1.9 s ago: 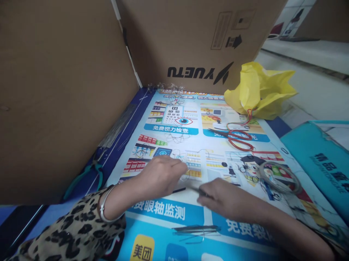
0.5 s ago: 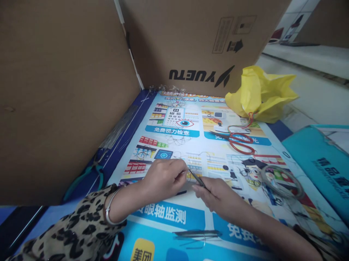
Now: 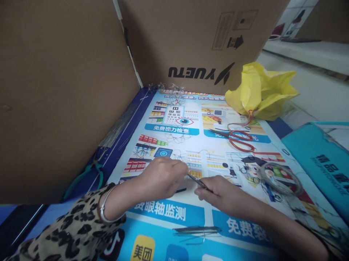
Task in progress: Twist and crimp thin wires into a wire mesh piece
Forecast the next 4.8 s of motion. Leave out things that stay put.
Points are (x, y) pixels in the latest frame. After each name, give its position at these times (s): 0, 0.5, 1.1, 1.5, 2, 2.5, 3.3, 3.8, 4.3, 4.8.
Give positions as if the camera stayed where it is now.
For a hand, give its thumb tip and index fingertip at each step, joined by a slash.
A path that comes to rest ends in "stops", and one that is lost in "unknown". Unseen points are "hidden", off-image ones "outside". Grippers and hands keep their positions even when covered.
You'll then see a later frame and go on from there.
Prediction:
needle-nose pliers with yellow-black handles: (203, 186) (204, 189) (203, 190) (201, 183) (199, 183) (199, 184) (201, 180) (202, 182) (206, 174) (205, 174)
left hand: (180, 175)/(183, 177) (183, 179)/(184, 182) (187, 165)/(188, 170) (188, 169)/(190, 173) (187, 170)/(186, 176) (187, 170)/(186, 178) (189, 168)/(189, 176) (188, 169)/(190, 174) (185, 163)/(185, 175) (186, 164)/(190, 170)
right hand: (196, 190)/(203, 200) (200, 198)/(211, 206) (196, 195)/(204, 201) (203, 182)/(205, 182) (203, 179)/(203, 180) (203, 177)/(201, 176) (202, 178)/(203, 178) (197, 185)/(201, 184) (209, 171)/(211, 174) (209, 170)/(210, 173)

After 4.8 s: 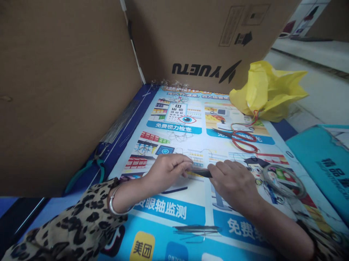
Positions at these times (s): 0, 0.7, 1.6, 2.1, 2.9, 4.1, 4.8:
needle-nose pliers with yellow-black handles: (207, 173) (207, 175) (206, 171) (214, 163) (212, 166) stops
thin wire mesh piece: (185, 177) (185, 177) (185, 174) (175, 166) stops
left hand: (189, 163)/(192, 169) (190, 162)/(192, 164) (190, 162)/(193, 160) (166, 143)/(171, 141) (167, 163)/(177, 161) (171, 159)/(175, 162) (174, 155)/(176, 155)
right hand: (211, 170)/(212, 173) (201, 177)/(210, 184) (201, 171)/(209, 178) (204, 162)/(214, 171) (203, 165)/(208, 169) stops

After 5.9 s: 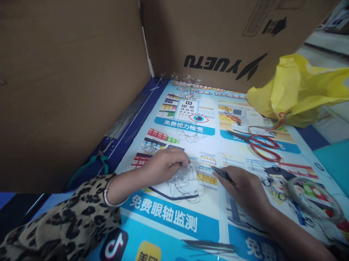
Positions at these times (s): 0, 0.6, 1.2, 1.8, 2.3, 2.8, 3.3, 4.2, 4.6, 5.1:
needle-nose pliers with yellow-black handles: (225, 175) (224, 174) (212, 162) (218, 170) (215, 193) (216, 179) (222, 173) (225, 170) (225, 170) (230, 170)
thin wire mesh piece: (187, 180) (187, 182) (189, 182) (191, 183) (185, 189) (186, 186) (186, 186) (184, 182) (185, 181) (195, 181)
left hand: (181, 162)/(186, 169) (179, 171)/(195, 168) (179, 172)/(197, 168) (186, 173)/(193, 171) (197, 177)/(209, 173) (189, 164)/(193, 170) (192, 169)/(196, 168) (173, 177)/(183, 176) (177, 177)/(185, 177) (191, 166)/(192, 167)
right hand: (218, 175)/(221, 178) (219, 174)/(226, 179) (225, 160)/(222, 163) (227, 168)/(219, 166) (206, 194)/(197, 195) (205, 180)/(205, 182) (211, 172)/(211, 175) (213, 171)/(210, 173) (212, 171)/(210, 174) (219, 169)/(215, 172)

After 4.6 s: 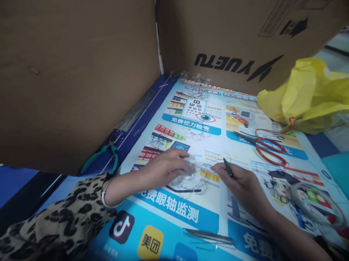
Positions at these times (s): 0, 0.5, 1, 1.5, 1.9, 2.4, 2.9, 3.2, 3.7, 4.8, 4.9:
needle-nose pliers with yellow-black handles: (229, 169) (235, 169) (236, 171) (234, 171) (232, 171) (228, 173) (230, 172) (229, 171) (227, 170) (225, 170) (228, 172)
thin wire mesh piece: (190, 175) (200, 176) (211, 171) (212, 174) (210, 177) (210, 179) (211, 181) (213, 181) (214, 182) (209, 182) (210, 182)
left hand: (183, 171)/(190, 172) (197, 161)/(198, 162) (209, 156)/(209, 158) (209, 157)/(208, 160) (208, 158)/(207, 162) (206, 158)/(206, 161) (205, 161)/(204, 163) (206, 163)/(205, 164) (207, 167)/(208, 169) (202, 164)/(206, 171) (201, 163)/(206, 170)
right hand: (217, 168)/(214, 172) (224, 167)/(219, 170) (228, 168)/(223, 166) (238, 168)/(230, 165) (237, 167)/(231, 163) (235, 169)/(228, 166) (230, 170)/(225, 166) (231, 170)/(224, 167) (229, 169)/(223, 166) (225, 171)/(218, 166) (226, 171)/(218, 168)

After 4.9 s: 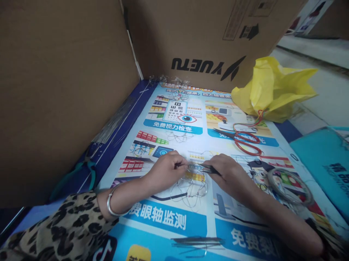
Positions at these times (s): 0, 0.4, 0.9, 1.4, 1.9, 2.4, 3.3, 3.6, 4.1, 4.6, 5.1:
needle-nose pliers with yellow-black handles: (210, 170) (233, 151) (212, 171) (212, 169) (219, 165) (209, 169) (209, 168) (209, 168) (210, 166) stops
right hand: (209, 170)/(202, 167) (219, 155)/(215, 156) (211, 176)/(207, 164) (216, 174)/(215, 161) (221, 169)/(217, 157) (220, 173)/(209, 161) (218, 171)/(209, 159) (218, 170)/(209, 158) (220, 168)/(210, 157) stops

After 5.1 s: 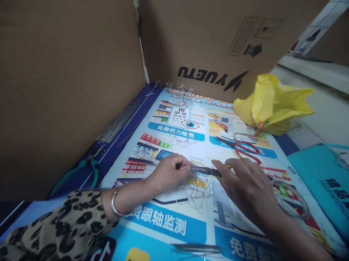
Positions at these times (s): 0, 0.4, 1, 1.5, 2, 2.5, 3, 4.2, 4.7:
needle-nose pliers with yellow-black handles: (214, 172) (214, 173) (213, 172) (217, 169) (219, 171) (220, 170) (221, 171) (209, 173) (203, 176)
thin wire mesh piece: (196, 187) (196, 187) (195, 186) (193, 183) (192, 182) (192, 181) (194, 183) (198, 188) (196, 189)
left hand: (188, 168)/(189, 172) (188, 169)/(188, 173) (185, 169)/(187, 174) (186, 166)/(186, 170) (186, 165)/(185, 169) (184, 168)/(187, 172) (187, 169)/(189, 164) (189, 164)/(193, 167) (185, 167)/(192, 169)
right hand: (222, 174)/(215, 163) (221, 174)/(214, 164) (220, 174)/(214, 164) (218, 171)/(216, 160) (222, 172)/(217, 163) (227, 170)/(220, 163) (228, 171)/(221, 163) (207, 178)/(207, 174) (203, 179)/(196, 173)

